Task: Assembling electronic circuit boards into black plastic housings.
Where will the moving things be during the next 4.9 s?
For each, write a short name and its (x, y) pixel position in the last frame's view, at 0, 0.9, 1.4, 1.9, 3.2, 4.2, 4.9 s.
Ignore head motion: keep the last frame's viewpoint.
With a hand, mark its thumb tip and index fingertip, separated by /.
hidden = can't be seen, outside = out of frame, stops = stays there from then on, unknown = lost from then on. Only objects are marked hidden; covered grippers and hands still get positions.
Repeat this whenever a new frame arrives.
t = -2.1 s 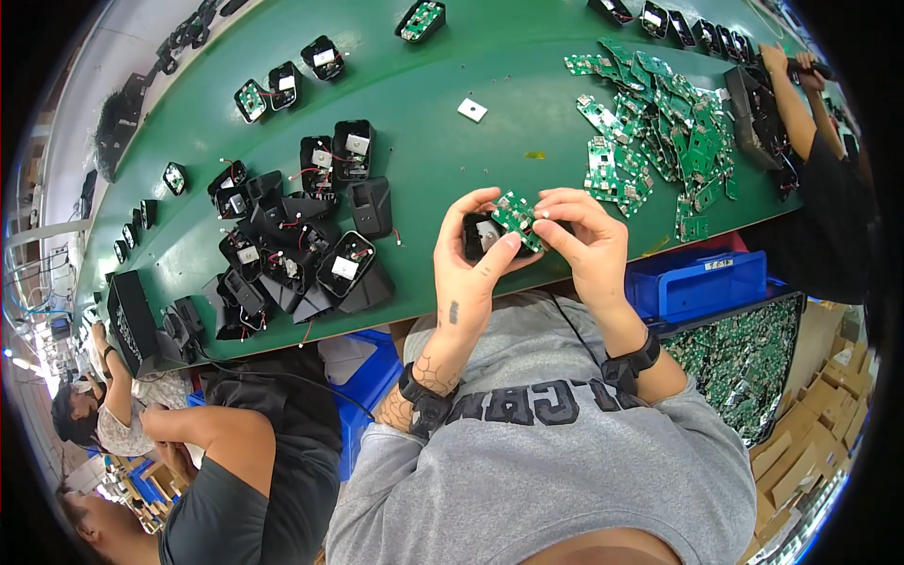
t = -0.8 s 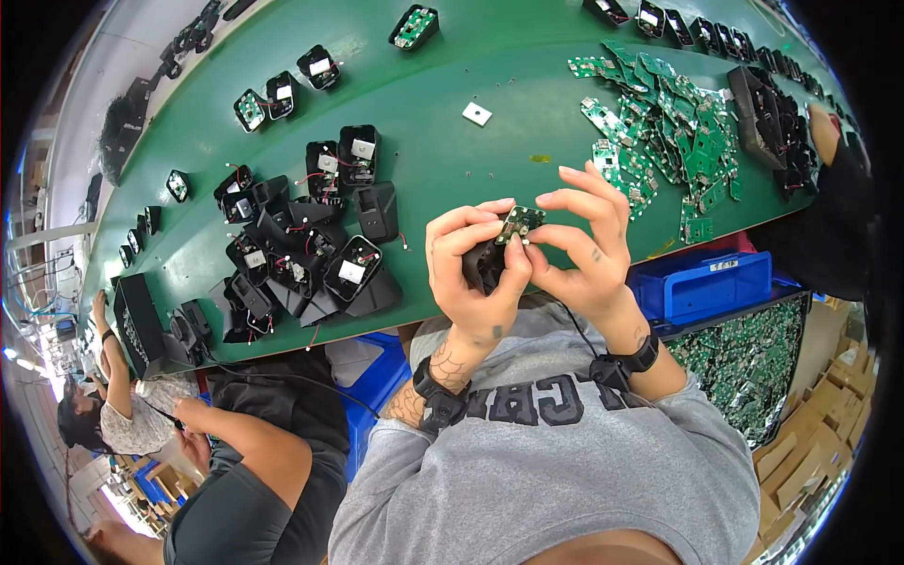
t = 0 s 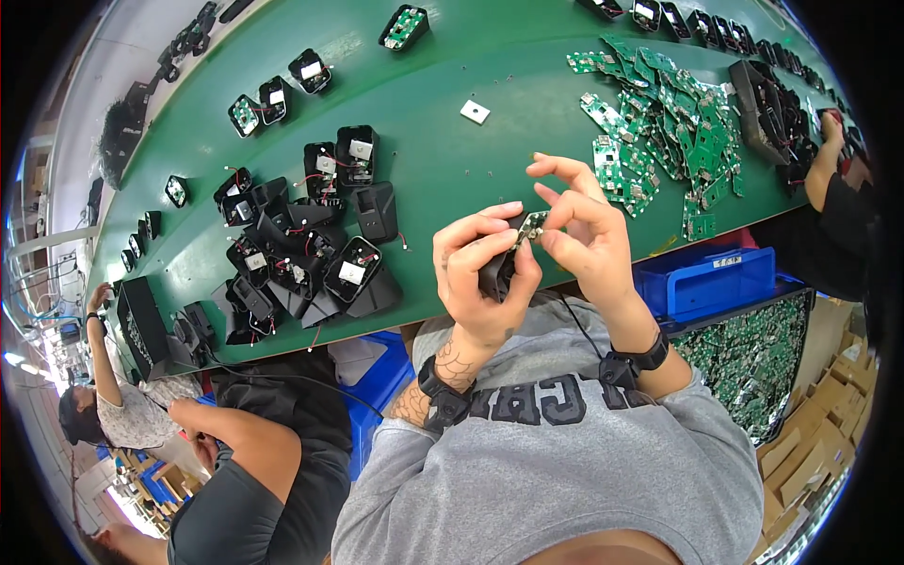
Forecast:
black plastic housing: (497, 273) (504, 268) (500, 266) (505, 265) (497, 238) (540, 241) (525, 242)
green circuit board: (531, 227) (532, 222) (528, 223) (529, 228) (533, 239) (581, 225) (528, 241)
left hand: (526, 242)/(506, 230) (531, 242)/(517, 240) (529, 244)/(513, 243) (530, 248)/(518, 248) (524, 246)/(492, 216) (557, 259)/(547, 219) (536, 268)/(503, 188)
right hand: (540, 239)/(546, 236) (538, 240)/(541, 239) (537, 244)/(539, 250) (536, 244)/(538, 249) (567, 265)/(554, 204) (602, 248)/(599, 194) (532, 283)/(520, 236)

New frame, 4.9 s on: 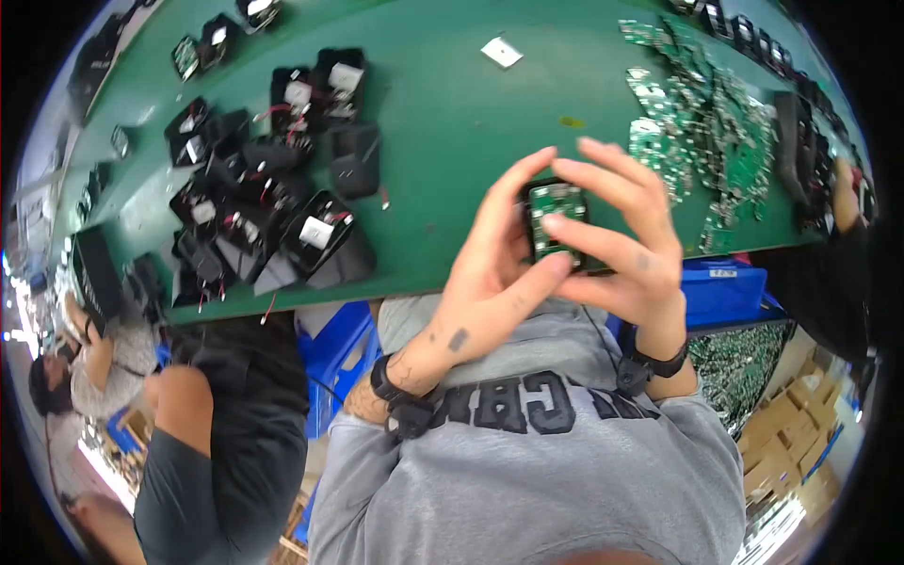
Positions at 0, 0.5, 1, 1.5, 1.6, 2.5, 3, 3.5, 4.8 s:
black plastic housing: (552, 222) (601, 228) (602, 220) (601, 235) (595, 222) outside outside stops
green circuit board: (557, 222) (605, 224) (605, 219) (602, 239) (595, 226) outside outside stops
black plastic housing: (218, 40) (218, 40) (218, 40) (218, 40) (218, 40) (218, 40) (218, 40) (225, 35) (556, 188)
green circuit board: (669, 97) (669, 97) (669, 97) (669, 97) (669, 97) (631, 61) (564, 71) (580, 104) (626, 196)
left hand: (565, 261)/(540, 150) (591, 241)/(569, 144) (583, 248)/(568, 146) (569, 252)/(576, 177) (571, 244)/(574, 172) outside outside (226, 30)/(220, 24) (576, 194)/(542, 118)
right hand: (551, 273)/(554, 218) (595, 226)/(590, 159) (592, 221)/(589, 157) (591, 238)/(599, 182) (581, 238)/(591, 180) (609, 98)/(599, 79) (603, 128)/(579, 87) (598, 140)/(597, 119) (621, 255)/(625, 151)

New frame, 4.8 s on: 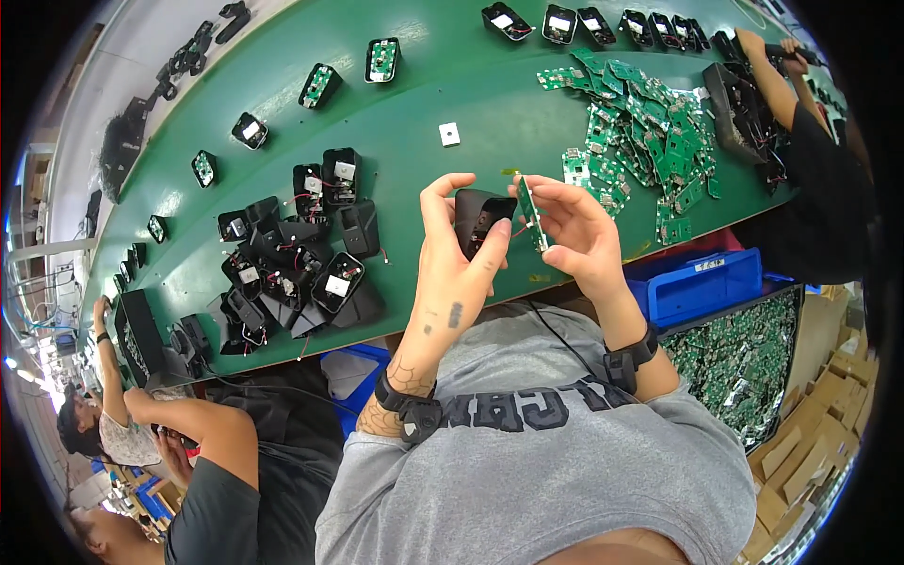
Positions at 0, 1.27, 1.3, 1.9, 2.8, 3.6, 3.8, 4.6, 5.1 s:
black plastic housing: (482, 223) (500, 226) (498, 227) (481, 231) (502, 247) (486, 262) (490, 266) (502, 255) (510, 237)
green circuit board: (531, 213) (514, 222) (511, 222) (508, 221) (529, 237) (512, 264) (517, 270) (527, 245) (512, 236)
left hand: (502, 224)/(467, 178) (509, 227)/(497, 199) (505, 227)/(494, 200) (506, 240)/(470, 204) (518, 260)/(495, 225) (495, 249)/(479, 216) (501, 244)/(494, 220) (514, 273)/(512, 219) (508, 256)/(501, 183)
right hand: (544, 258)/(536, 182) (543, 223)/(546, 205) (544, 225)/(546, 207) (527, 244)/(529, 227) (529, 255)/(537, 242) (542, 304)/(532, 256) (551, 298)/(538, 257) (523, 305)/(525, 234) (511, 283)/(509, 240)

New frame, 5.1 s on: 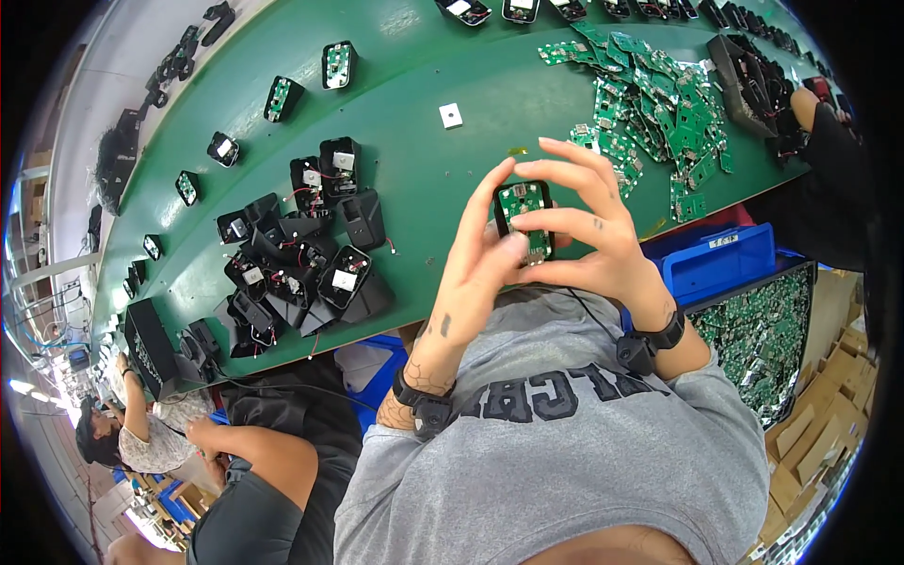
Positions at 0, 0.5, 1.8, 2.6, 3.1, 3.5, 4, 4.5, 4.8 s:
black plastic housing: (523, 222) (540, 226) (553, 215) (374, 45) (311, 48) stops
green circuit board: (525, 220) (541, 226) (556, 215) (374, 42) (312, 47) stops
black plastic housing: (223, 148) (223, 148) (223, 148) (223, 148) (170, 170) (180, 163) (50, 226) (195, 148) (310, 107)
green circuit board: (583, 137) (583, 137) (583, 137) (567, 128) (526, 108) (536, 100) (521, 119) (431, 95) (427, 92)
left hand: (522, 242)/(510, 165) (544, 244)/(515, 167) (545, 240)/(524, 170) (394, 55)/(361, 47) (220, 144)/(211, 157) (235, 157)/(221, 150) (201, 162)/(213, 105) (312, 173)/(264, 107) (379, 157)/(307, 80)
right hand: (526, 269)/(523, 226) (545, 225)/(533, 169) (557, 213)/(547, 166) (573, 131)/(579, 108) (538, 105)/(529, 98) (539, 110)/(526, 88) (543, 137)/(499, 102) (463, 145)/(435, 59) (469, 136)/(454, 48)

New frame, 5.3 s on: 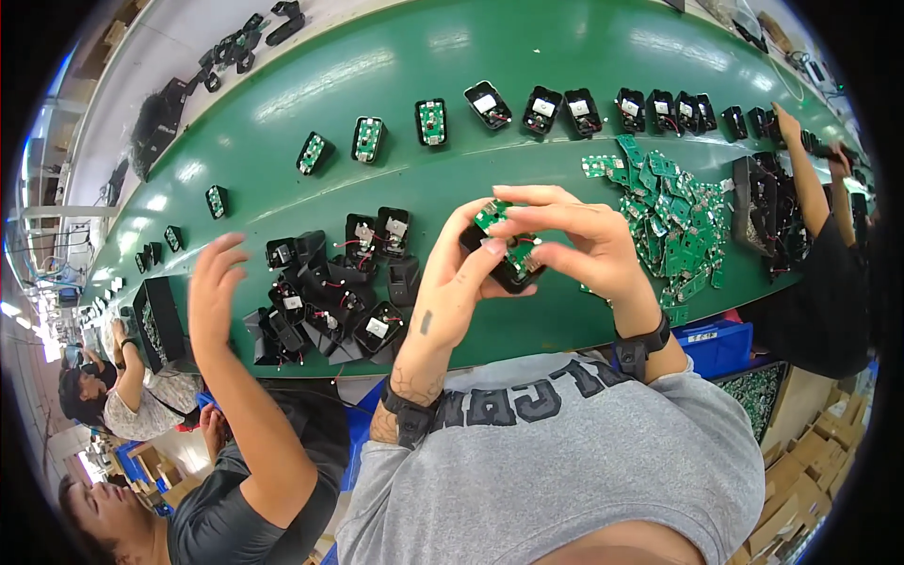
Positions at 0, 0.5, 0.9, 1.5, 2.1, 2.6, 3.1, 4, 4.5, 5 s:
black plastic housing: (497, 254) (495, 244) (492, 242) (507, 230) (501, 215) (487, 220) (497, 231) (493, 236) (508, 245) (546, 280)
green circuit board: (508, 237) (513, 223) (508, 214) (522, 197) (515, 180) (510, 184) (541, 203) (547, 220) (562, 228) (597, 257)
left hand: (500, 240)/(499, 204) (504, 229)/(491, 210) (505, 224)/(491, 207) (519, 220)/(497, 196) (510, 203)/(488, 180) (502, 203)/(482, 184) (522, 224)/(521, 201) (520, 234)/(531, 213) (535, 236)/(545, 222) (563, 265)/(569, 257)
right hand: (531, 263)/(509, 225) (540, 238)/(532, 218) (525, 249)/(529, 236) (539, 211)/(547, 205) (530, 206)/(537, 187) (534, 223)/(527, 214) (537, 238)/(530, 232) (537, 246)/(527, 247) (549, 245)/(539, 241) (589, 270)/(577, 265)

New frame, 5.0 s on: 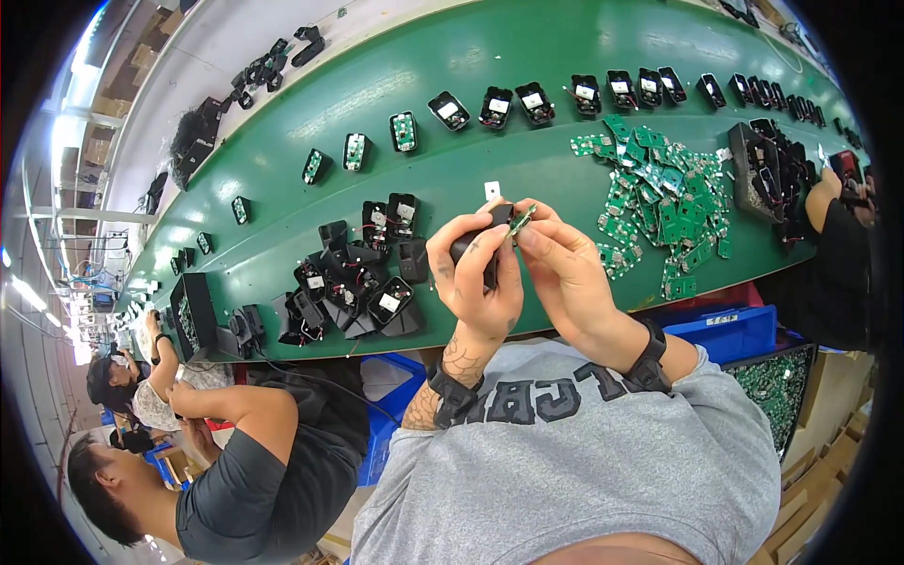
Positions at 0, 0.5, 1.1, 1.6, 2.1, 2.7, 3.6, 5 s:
black plastic housing: (482, 246) (510, 251) (477, 211) (502, 208) (511, 198) (520, 196) (518, 195) (547, 201)
green circuit board: (521, 220) (545, 225) (505, 202) (533, 201) (521, 197) (524, 196) (535, 193) (550, 199)
left hand: (507, 235)/(501, 224) (534, 237)/(529, 229) (491, 197)/(464, 175) (515, 206)/(499, 175) (516, 210)/(514, 165) (527, 213)/(510, 153) (532, 228)/(516, 157) (553, 214)/(548, 164)
right hand: (528, 237)/(514, 232) (547, 236)/(542, 235) (525, 228)/(518, 167) (534, 238)/(528, 184) (520, 236)/(518, 188) (522, 235)/(515, 194) (551, 234)/(531, 191) (558, 200)/(550, 168)

